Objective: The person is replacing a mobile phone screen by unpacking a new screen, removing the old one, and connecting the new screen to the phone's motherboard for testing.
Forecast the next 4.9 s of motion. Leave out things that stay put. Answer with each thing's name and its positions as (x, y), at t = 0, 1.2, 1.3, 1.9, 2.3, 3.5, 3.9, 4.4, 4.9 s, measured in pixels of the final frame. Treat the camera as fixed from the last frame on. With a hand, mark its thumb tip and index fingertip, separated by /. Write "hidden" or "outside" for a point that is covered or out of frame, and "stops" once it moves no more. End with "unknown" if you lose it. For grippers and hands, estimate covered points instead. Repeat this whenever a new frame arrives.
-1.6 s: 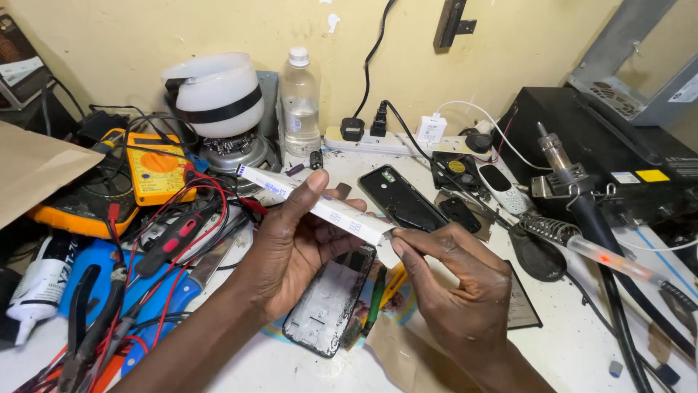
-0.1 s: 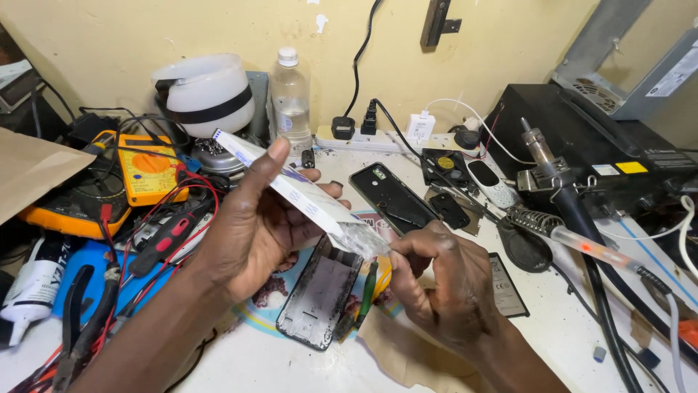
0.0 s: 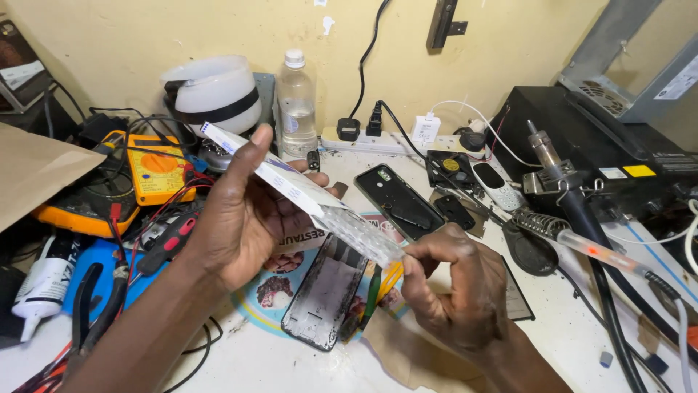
white screen box with blue map print: (273, 172) (165, 138) (217, 178) (261, 199) stops
replacement phone screen with blue backing: (360, 235) (420, 202) (407, 201) (395, 213) (436, 214) (442, 224) (411, 242) (365, 258) (348, 243)
clear bubble wrap sleeve: (360, 235) (420, 202) (407, 201) (395, 213) (436, 214) (442, 224) (411, 242) (365, 258) (348, 243)
phone frame with motherboard: (325, 291) (325, 291) (325, 291) (325, 291) (329, 297) (340, 283) (342, 291) (336, 284) (336, 284)
soldering iron with clear handle: (589, 249) (589, 249) (589, 249) (589, 249) (589, 249) (589, 249) (589, 249) (589, 249) (608, 251)
left hand: (265, 135)/(300, 161) (304, 167)/(249, 72) (341, 206)/(314, 117) (372, 266)/(376, 229) (322, 249)/(326, 239) (324, 268)/(329, 240) (356, 242)/(362, 244) (365, 232)/(376, 229) (323, 188)/(400, 234)
right hand: (410, 263)/(422, 257) (432, 220)/(470, 208) (433, 211)/(449, 194) (457, 204)/(456, 183) (469, 195)/(480, 188) (472, 193)/(481, 206) (453, 200)/(445, 208) (559, 271)/(538, 273) (623, 258)/(630, 243)

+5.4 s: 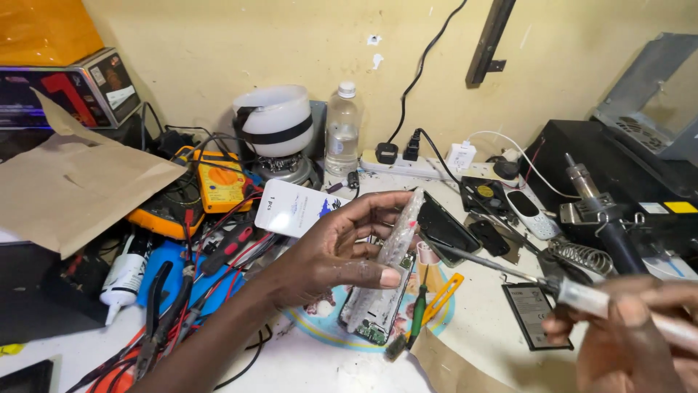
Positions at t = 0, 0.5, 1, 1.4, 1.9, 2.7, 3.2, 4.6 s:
replacement phone screen with blue backing: (389, 260) (348, 251) (361, 266) (362, 267) (364, 268) (365, 268) (368, 267) (419, 255)
clear bubble wrap sleeve: (389, 260) (348, 251) (361, 266) (362, 267) (364, 268) (365, 268) (368, 267) (417, 260)
soldering iron with clear handle: (589, 300) (573, 266) (559, 264) (557, 263) (561, 264) (564, 264) (570, 263) (642, 283)
left hand: (393, 281)/(412, 201) (357, 224)/(393, 224) (377, 239)/(412, 241) (378, 240)/(413, 243) (379, 243)/(413, 251) (379, 244)/(413, 251) (380, 244)/(416, 249) (431, 303)/(419, 238)
right hand: (628, 308)/(644, 299) (604, 262)/(573, 261) (581, 270)/(556, 254) (575, 267)/(553, 253) (581, 265)/(557, 253) (582, 265)/(564, 257) (589, 264)/(568, 256) (598, 314)/(617, 309)

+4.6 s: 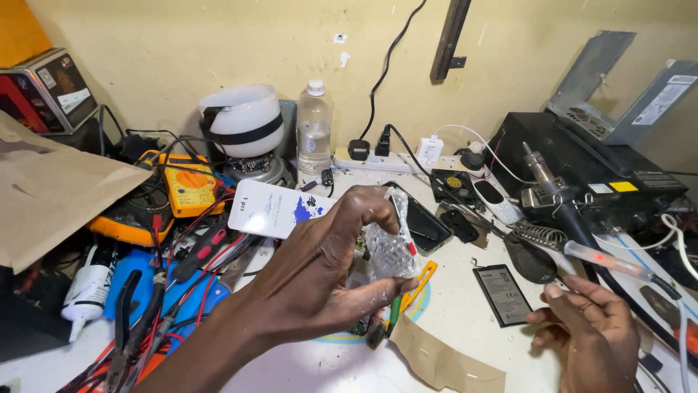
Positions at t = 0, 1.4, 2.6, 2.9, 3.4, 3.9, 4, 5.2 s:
replacement phone screen with blue backing: (389, 242) (396, 255) (370, 244) (381, 241) (385, 241) (387, 261) (391, 251) (433, 215)
clear bubble wrap sleeve: (387, 247) (393, 260) (366, 247) (376, 244) (380, 244) (387, 263) (392, 255) (342, 247)
soldering iron with clear handle: (593, 257) (582, 340) (645, 277) (602, 264) stops
left hand: (403, 287)/(388, 225) (372, 285)/(408, 241) (380, 273)/(373, 212) (376, 272)/(385, 205) (365, 273)/(386, 203) (370, 275)/(392, 216) (373, 280)/(398, 203) (388, 256)/(370, 186)
right hand: (557, 288)/(574, 282) (628, 345)/(559, 332) (673, 274)/(657, 276) (580, 276)/(567, 285) (411, 242)/(408, 240) (388, 250)/(384, 251) (400, 244)/(398, 250) (490, 197)/(495, 202)

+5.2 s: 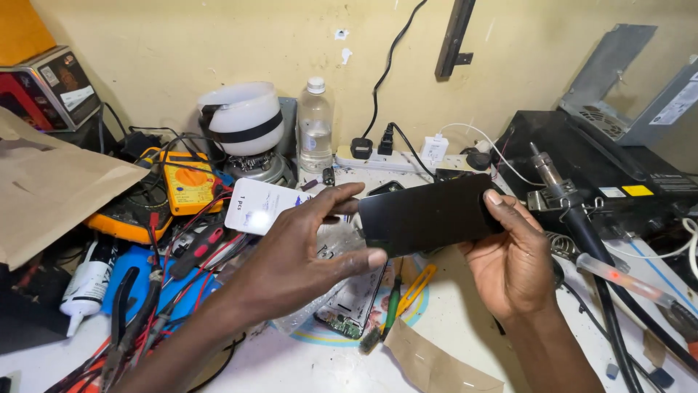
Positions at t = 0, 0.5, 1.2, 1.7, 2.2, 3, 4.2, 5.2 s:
replacement phone screen with blue backing: (430, 216) (394, 225) (421, 227) (442, 226) (455, 238) (468, 231) (460, 242) (433, 236)
clear bubble wrap sleeve: (329, 249) (329, 291) (345, 279) (352, 273) (312, 270) (260, 296) stops
phone frame with motherboard: (352, 295) (352, 295) (352, 295) (352, 295) (352, 295) (352, 295) hidden (370, 271)
left hand: (378, 258)/(364, 186) (354, 219)/(349, 192) (385, 282)/(406, 237) (339, 300)/(355, 222) (293, 295)/(316, 258) (379, 274)/(389, 254) (438, 282)/(435, 228) (367, 294)/(364, 262)
right hand: (490, 198)/(494, 204) (451, 208)/(444, 206) (431, 221)/(411, 222) (480, 219)/(418, 203) (507, 221)/(414, 195) (503, 238)/(432, 185) (489, 256)/(423, 198) (455, 221)/(407, 208)

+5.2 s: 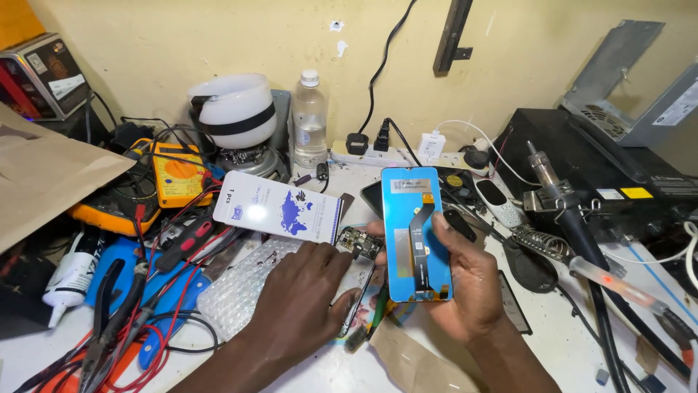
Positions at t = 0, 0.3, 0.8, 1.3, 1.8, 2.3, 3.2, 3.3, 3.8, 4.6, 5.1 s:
replacement phone screen with blue backing: (417, 234) (402, 250) (379, 272) (374, 278) (408, 248) (438, 224) (443, 212) (436, 212) (404, 229) (421, 217) (408, 228)
phone frame with motherboard: (354, 267) (329, 288) (329, 288) (329, 288) (347, 275) (358, 268) (323, 236) (320, 234) (315, 226) (310, 221) (299, 210)
left hand: (351, 291)/(350, 258) (337, 209)/(344, 190) (345, 212)/(347, 198) (316, 183)/(312, 192) (347, 279)/(341, 251) (369, 291)/(346, 238) (301, 216)/(353, 226) (298, 217)/(353, 225) (290, 220)/(344, 216) (287, 219)/(334, 207) (283, 212)/(306, 191)
right hand: (439, 219)/(393, 204) (410, 234)/(373, 230) (383, 265)/(352, 266) (379, 271)/(343, 262) (440, 217)/(375, 224) (468, 207)/(410, 194) (471, 200)/(424, 188) (462, 204)/(419, 191) (402, 236)/(395, 201) (415, 222)/(417, 198) (400, 237)/(413, 192)

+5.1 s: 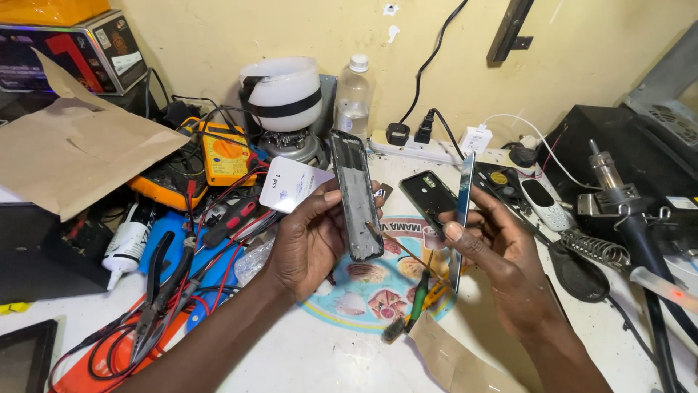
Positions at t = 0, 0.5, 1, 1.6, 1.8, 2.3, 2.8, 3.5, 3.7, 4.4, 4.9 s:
replacement phone screen with blue backing: (461, 223) (459, 226) (456, 228) (457, 227) (454, 229) (446, 231) (438, 238) (440, 229) (445, 227) stops
phone frame with motherboard: (357, 195) (355, 196) (355, 195) (370, 205) (371, 204) (372, 205) (376, 205) (387, 219) (388, 220) (395, 218) (400, 218)
left hand: (336, 196)/(357, 177) (340, 196)/(357, 175) (340, 196)/(357, 174) (362, 209)/(371, 181) (363, 209)/(369, 177) (366, 211)/(370, 179) (368, 213)/(371, 178) (379, 228)/(376, 183) (380, 226)/(377, 187) (388, 230)/(379, 184) (394, 240)/(383, 176)
right hand: (455, 231)/(466, 186) (451, 235)/(460, 188) (449, 238)/(455, 190) (452, 234)/(458, 190) (449, 234)/(444, 200) (444, 229)/(432, 216) (434, 236)/(419, 216) (434, 236)/(443, 207) (434, 235)/(438, 206) (429, 243)/(442, 189) (426, 245)/(444, 182)

